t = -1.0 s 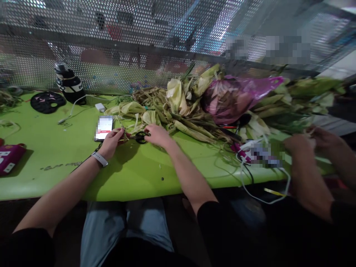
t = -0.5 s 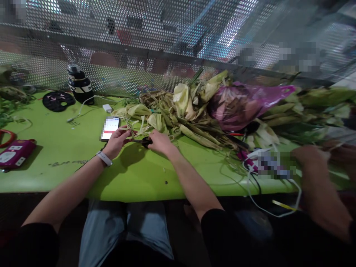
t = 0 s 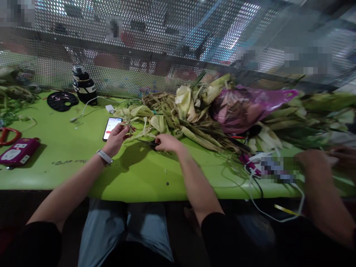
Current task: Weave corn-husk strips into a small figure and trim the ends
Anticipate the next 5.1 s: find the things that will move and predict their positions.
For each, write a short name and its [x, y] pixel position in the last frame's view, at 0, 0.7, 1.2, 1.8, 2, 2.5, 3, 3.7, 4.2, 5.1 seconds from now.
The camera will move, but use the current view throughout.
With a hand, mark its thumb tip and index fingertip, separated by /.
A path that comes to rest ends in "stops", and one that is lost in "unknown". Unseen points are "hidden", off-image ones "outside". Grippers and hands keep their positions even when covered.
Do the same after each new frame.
black-handled scissors: [151, 144] [144, 134] stops
right hand: [157, 150]/[157, 146] [149, 143]/[152, 139] [149, 142]/[152, 138] [148, 143]/[151, 138] [148, 143]/[151, 138] [149, 141]/[152, 137] [148, 141]/[150, 137] stops

